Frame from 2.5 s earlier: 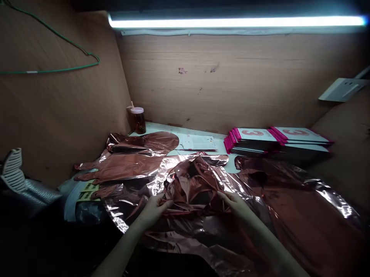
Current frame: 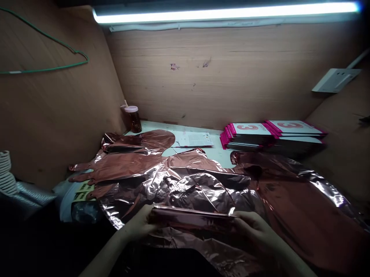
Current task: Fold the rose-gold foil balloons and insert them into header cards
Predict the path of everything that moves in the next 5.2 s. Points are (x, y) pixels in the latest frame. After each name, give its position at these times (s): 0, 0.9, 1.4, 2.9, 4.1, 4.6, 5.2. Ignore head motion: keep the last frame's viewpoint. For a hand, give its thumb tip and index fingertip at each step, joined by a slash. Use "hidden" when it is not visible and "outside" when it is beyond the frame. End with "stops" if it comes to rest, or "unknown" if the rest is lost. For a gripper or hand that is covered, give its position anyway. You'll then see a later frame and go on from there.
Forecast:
rose-gold foil balloon: (194, 208) (194, 199) (195, 197) (208, 226) (190, 206) (186, 205) (191, 217)
left hand: (165, 221)/(171, 214) (163, 193)/(161, 188) (199, 210)/(197, 190) (193, 219)/(198, 201) (184, 232)/(186, 234) (174, 221)/(175, 206) (180, 250)/(192, 219)
right hand: (236, 219)/(231, 226) (225, 200)/(225, 205) (202, 210)/(199, 193) unknown

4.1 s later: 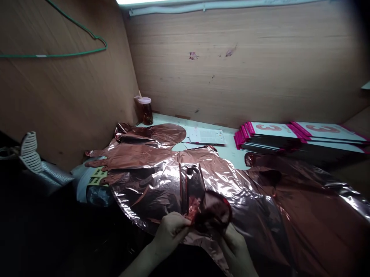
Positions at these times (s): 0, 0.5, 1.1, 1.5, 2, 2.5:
rose-gold foil balloon: (199, 204) (195, 202) (199, 214) (203, 211) (198, 199) (200, 198)
left hand: (193, 229)/(194, 231) (182, 216)/(184, 202) (186, 246)/(201, 217) (188, 215)/(193, 216) (185, 201)/(188, 194) (189, 201)/(194, 186)
right hand: (215, 230)/(210, 231) (208, 207)/(208, 215) (207, 261)/(202, 216) (217, 225)/(212, 217) (210, 192)/(210, 197) (211, 194)/(214, 182)

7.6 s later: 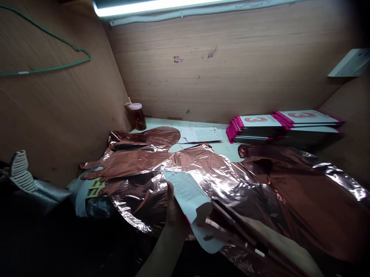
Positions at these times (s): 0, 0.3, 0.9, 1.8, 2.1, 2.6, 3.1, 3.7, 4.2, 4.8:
rose-gold foil balloon: (237, 231) (220, 241) (215, 231) (205, 226) (197, 226) hidden hidden hidden hidden hidden
white and pink number 3 header card: (192, 206) (192, 202) (194, 202) (199, 206) (199, 211) (200, 220) (203, 205) stops
left hand: (170, 182)/(204, 185) (171, 180)/(198, 179) (174, 180)/(204, 183) (185, 187)/(210, 189) unknown
right hand: (255, 245)/(234, 216) (243, 268)/(227, 238) (233, 237)/(221, 213) (227, 230)/(215, 224) (225, 237)/(210, 223) (225, 235)/(211, 228) (211, 230)/(202, 215) (201, 217)/(204, 221) (201, 218)/(203, 221) (207, 218)/(206, 220)

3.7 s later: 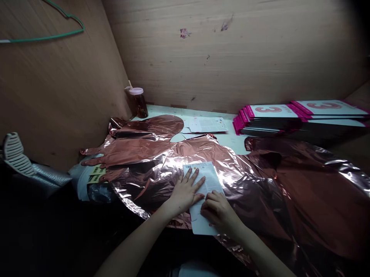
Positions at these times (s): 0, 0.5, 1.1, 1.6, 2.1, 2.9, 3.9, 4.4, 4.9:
white and pink number 3 header card: (205, 197) (205, 198) (205, 197) (204, 197) (209, 198) (204, 187) hidden (276, 108) (275, 108)
rose-gold foil balloon: (195, 175) (195, 175) (195, 175) (195, 175) (195, 175) (195, 175) (195, 175) (195, 175) (182, 178)
right hand: (202, 208)/(205, 212) (202, 209)/(204, 212) (209, 210)/(207, 212) (216, 207)/(214, 213) (251, 246)/(241, 230) (215, 208)/(215, 207) unknown

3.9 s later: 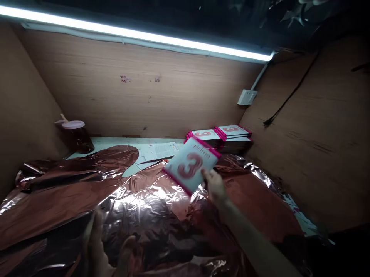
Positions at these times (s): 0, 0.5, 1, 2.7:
rose-gold foil balloon: (147, 215) (147, 215) (133, 224) (203, 193)

